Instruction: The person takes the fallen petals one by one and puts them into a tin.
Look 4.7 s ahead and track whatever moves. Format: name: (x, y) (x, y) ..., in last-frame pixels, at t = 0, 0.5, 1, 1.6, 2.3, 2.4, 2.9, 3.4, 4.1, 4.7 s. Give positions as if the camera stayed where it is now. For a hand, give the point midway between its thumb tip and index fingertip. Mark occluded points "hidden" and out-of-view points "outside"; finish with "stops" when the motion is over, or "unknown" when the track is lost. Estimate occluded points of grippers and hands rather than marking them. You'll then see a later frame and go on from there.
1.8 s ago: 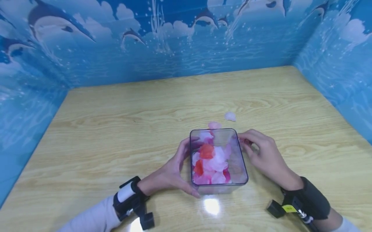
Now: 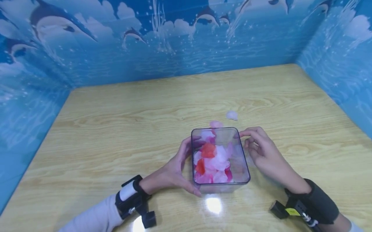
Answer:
clear square plastic tin: (220, 157) (220, 157) (220, 157) (220, 157) (220, 158) (220, 157) (221, 157) (220, 157) (226, 167) (236, 184)
pale pink petal: hidden hidden hidden (253, 144) (222, 177) stops
pale pink petal: hidden hidden hidden hidden hidden hidden (243, 136) (232, 171) stops
right hand: (243, 143) (244, 160) (247, 140) (247, 142) (242, 147) (242, 154) (241, 142) (246, 147) (239, 135) (234, 128)

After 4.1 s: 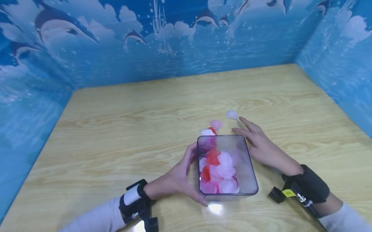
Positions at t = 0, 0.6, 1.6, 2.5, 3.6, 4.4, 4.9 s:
clear square plastic tin: (226, 166) (235, 181) stops
pale lilac-pink petal: (232, 115) (232, 116) (218, 175) (218, 175) hidden hidden hidden
light pink petal: (216, 124) (216, 124) (216, 125) hidden (219, 180) stops
red petal: (212, 130) (212, 130) (212, 130) (212, 130) (212, 130) (207, 135) (203, 138)
white petal: (207, 133) (207, 133) (207, 133) (207, 133) (207, 133) (207, 133) (198, 142)
left hand: (204, 171) (213, 187) stops
right hand: (238, 134) (233, 127) (222, 138) unknown

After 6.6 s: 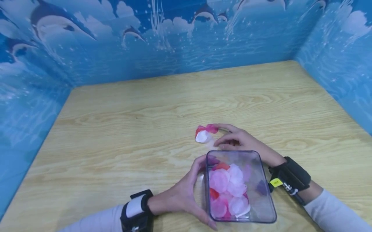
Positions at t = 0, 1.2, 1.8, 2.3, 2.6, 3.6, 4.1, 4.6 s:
translucent pale pink petal: (210, 143) (234, 125) (240, 118) (234, 130) (237, 139) (234, 163) stops
red petal: (200, 130) (200, 130) (200, 130) (200, 130) (200, 130) (231, 130) (235, 126) (236, 138)
deep pink petal: (212, 129) (223, 118) stops
right hand: (217, 144) (236, 121) (239, 118) (241, 137) (245, 152) (232, 131) (235, 126) (238, 134)

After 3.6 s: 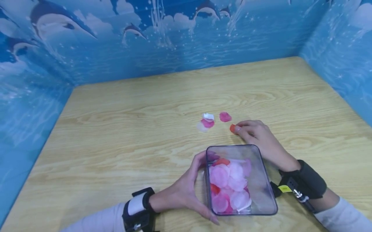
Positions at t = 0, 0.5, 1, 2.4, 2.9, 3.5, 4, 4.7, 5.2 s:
red petal: (234, 129) (237, 124) (239, 137) (238, 162) stops
deep pink petal: (226, 117) (226, 117) (226, 117) (223, 118) (229, 124) (231, 155) (236, 169) stops
white petal: (209, 117) (209, 117) (209, 117) (209, 117) (209, 117) (209, 117) (209, 117) (207, 116) (217, 117)
right hand: (235, 129) (237, 125) (241, 134) (224, 133) (241, 126) (248, 154) (228, 138) (209, 130) (215, 120)

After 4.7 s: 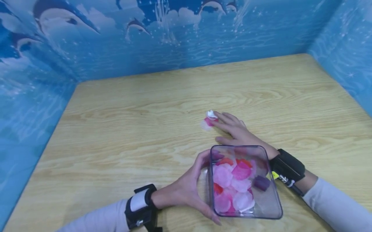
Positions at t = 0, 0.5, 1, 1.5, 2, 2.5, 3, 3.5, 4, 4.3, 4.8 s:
white petal: (212, 115) (222, 116) (223, 125) (215, 116) (215, 116) (215, 116) (212, 118) (217, 115) (233, 136) (231, 194) (231, 194)
deep pink petal: (210, 121) (210, 121) (210, 121) (210, 121) (210, 121) (210, 121) (208, 127) (219, 123) stops
translucent pale pink petal: hidden hidden hidden (229, 114) (239, 173) stops
right hand: (213, 129) (220, 119) (223, 119) (229, 110) (230, 140) (222, 125) (217, 131) (220, 123) (238, 134) (234, 140) (223, 134)

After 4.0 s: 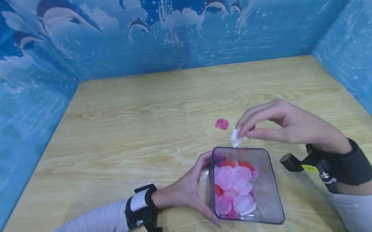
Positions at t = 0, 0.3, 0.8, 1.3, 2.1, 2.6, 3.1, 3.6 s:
white petal: (236, 137) (233, 197) stops
deep pink petal: (221, 124) (221, 124) (222, 124) (225, 120) (223, 169) stops
right hand: (241, 136) (237, 141) (226, 135) (227, 127) (236, 131) (225, 153) (225, 156) unknown

